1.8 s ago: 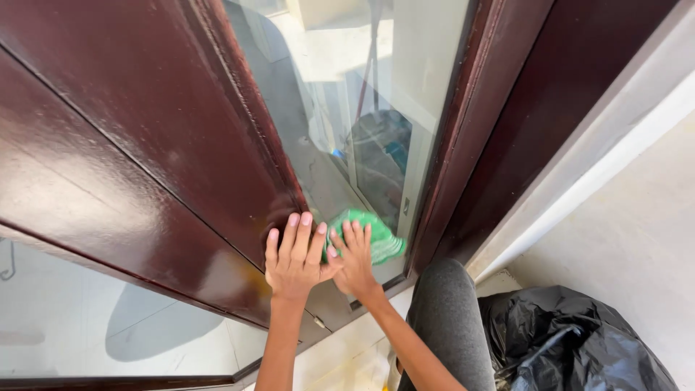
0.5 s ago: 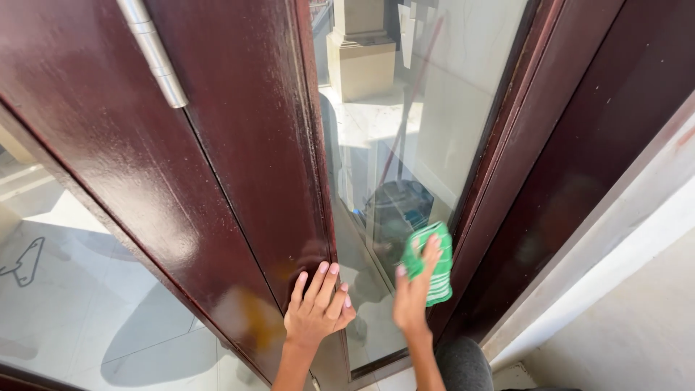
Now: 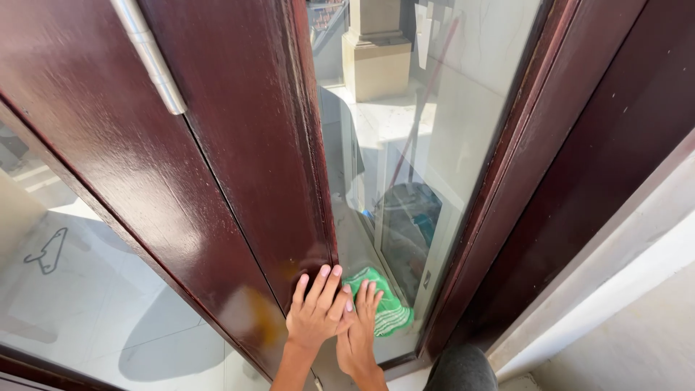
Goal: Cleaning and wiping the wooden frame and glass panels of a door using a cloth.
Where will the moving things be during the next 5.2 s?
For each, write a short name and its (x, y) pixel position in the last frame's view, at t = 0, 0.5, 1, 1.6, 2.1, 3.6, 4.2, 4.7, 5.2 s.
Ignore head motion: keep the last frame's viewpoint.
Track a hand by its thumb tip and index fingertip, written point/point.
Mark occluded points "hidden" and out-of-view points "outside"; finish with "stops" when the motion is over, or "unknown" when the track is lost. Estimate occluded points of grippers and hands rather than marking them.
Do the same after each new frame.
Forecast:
green cloth with white stripes: (377, 300) (452, 239) (446, 275) (489, 261) (481, 256) (378, 319) (351, 338) (355, 290) (364, 315)
left hand: (344, 297)/(344, 286) (344, 293)/(341, 285) (344, 292)/(343, 283) (341, 287)/(338, 282) (339, 285)/(338, 280) (340, 302)/(337, 289) outside/(296, 378) outside/(284, 389) (297, 384)/(285, 377)
right hand: (350, 312)/(357, 286) (418, 248)/(431, 219) (436, 286)/(452, 271) (467, 255)/(496, 241) (463, 260)/(488, 241) (348, 329)/(352, 306) (322, 362)/(316, 339) (324, 317)/(321, 292) (339, 337)/(335, 312)

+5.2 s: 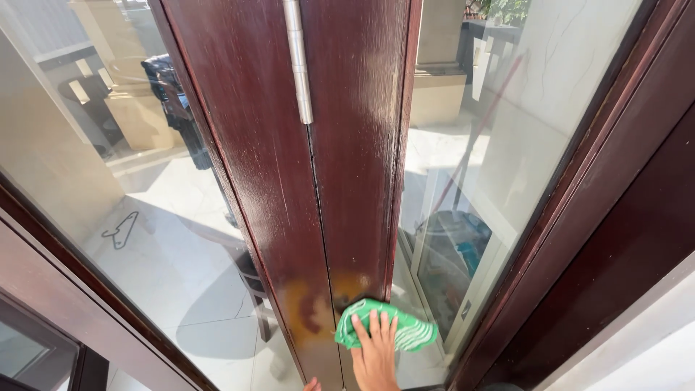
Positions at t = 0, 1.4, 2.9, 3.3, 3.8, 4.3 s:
green cloth with white stripes: (383, 325) (410, 293) (531, 285) (494, 325) (502, 302) (465, 349)
left hand: (310, 382)/(300, 372) (354, 295)/(351, 286) (353, 301)/(347, 290) (355, 298)/(346, 288) (347, 301)/(337, 294) (345, 306)/(336, 300)
right hand: (356, 342)/(356, 316) (381, 309)/(384, 282) (506, 284)/(533, 272) (477, 323)/(486, 316) (487, 300)/(507, 297) (473, 340)/(469, 348)

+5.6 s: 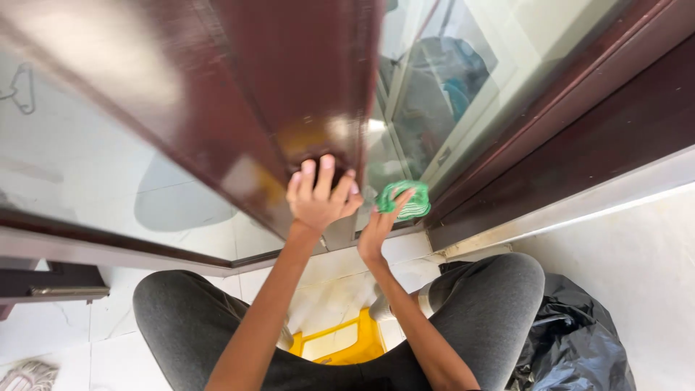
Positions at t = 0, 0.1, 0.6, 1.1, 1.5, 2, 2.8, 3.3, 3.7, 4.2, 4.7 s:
green cloth with white stripes: (404, 200) (402, 187) (380, 172) (358, 199) (362, 165) (272, 168) (266, 172) (248, 161) (249, 192) (221, 210) (71, 197)
left hand: (351, 184)/(348, 172) (346, 194)/(344, 181) (299, 237)/(298, 217) (322, 245)/(327, 226) (299, 233)/(291, 216) (276, 247)/(247, 235) (291, 190)/(254, 171) (306, 171)/(262, 142) (273, 192)/(260, 172) (247, 209)/(232, 196) (134, 207)/(93, 201)
right hand: (377, 203)/(400, 185) (369, 199)/(388, 175) (352, 186)/(358, 161) (342, 212)/(336, 193) (326, 193)/(318, 171) (245, 207)/(223, 179) (314, 237)/(305, 231) (314, 248)/(306, 244) (288, 233)/(279, 223) (275, 239)/(266, 231) (301, 251)/(291, 245)

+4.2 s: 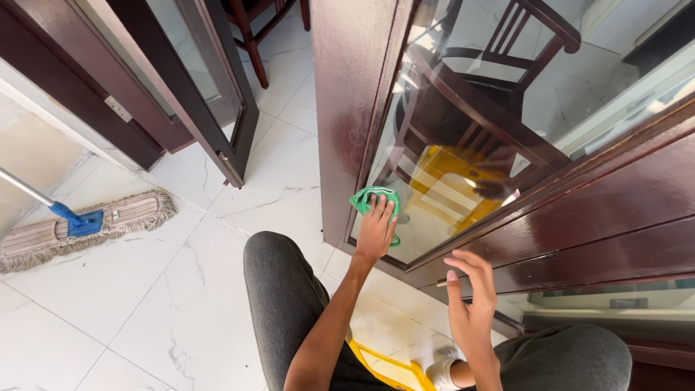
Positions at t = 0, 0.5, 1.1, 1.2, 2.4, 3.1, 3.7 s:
green cloth with white stripes: (376, 204) (328, 134) (335, 177) (360, 148) (329, 217) (313, 226) (358, 241)
left hand: (395, 218)/(392, 200) (356, 169)/(337, 146) (345, 177)/(321, 166) (397, 173)/(378, 141) (318, 202)/(309, 207) (315, 222)/(313, 229) (340, 236)/(351, 234)
right hand: (450, 274)/(449, 262) (445, 293)/(442, 282) (413, 300)/(407, 293) (414, 299)/(407, 293) (382, 308)/(374, 305) (364, 314)/(357, 310) (402, 281)/(393, 279)

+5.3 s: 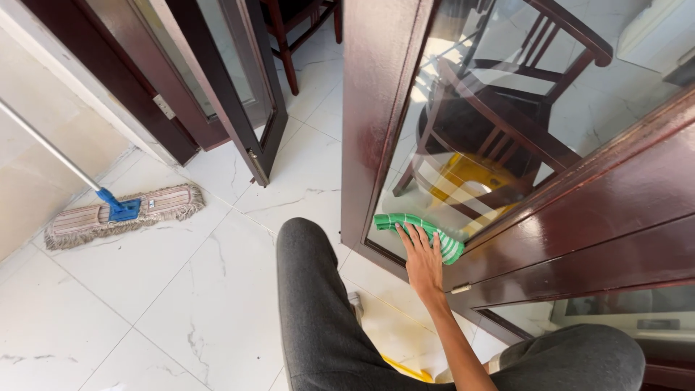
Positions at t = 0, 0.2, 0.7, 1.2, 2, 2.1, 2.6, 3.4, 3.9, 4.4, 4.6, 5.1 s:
green cloth with white stripes: (421, 230) (430, 233) (406, 226) (420, 203) (409, 208) (398, 214) (432, 217) (426, 241) (446, 206) (480, 171) (519, 102) (421, 263)
right hand: (415, 254)/(400, 226) (421, 252)/(417, 223) (412, 246)/(395, 218) (413, 225)/(401, 195) (406, 226)/(394, 198) (403, 234)/(385, 206) (421, 233)/(417, 206) (437, 260)/(418, 233) (436, 222)/(433, 194) (465, 201)/(476, 169) (509, 162)/(518, 110) (426, 275)/(415, 260)

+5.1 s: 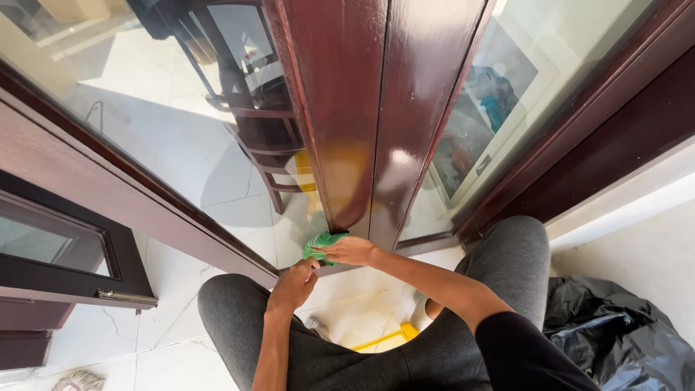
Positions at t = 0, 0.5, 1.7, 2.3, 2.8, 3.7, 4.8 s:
green cloth with white stripes: (325, 247) (354, 216) (357, 243) (364, 253) (346, 271) (300, 277) (264, 264)
left hand: (314, 275)/(315, 266) (343, 246)/(331, 225) (342, 244)/(352, 223) (344, 254)/(345, 235) (330, 274)/(343, 259) (283, 283)/(297, 269) (255, 259)/(254, 271)
right hand: (336, 251)/(319, 248) (352, 243)/(335, 224) (382, 271)/(373, 258) (383, 279)/(375, 270) (387, 279)/(379, 272) (411, 281)/(406, 277) (395, 277)/(389, 273)

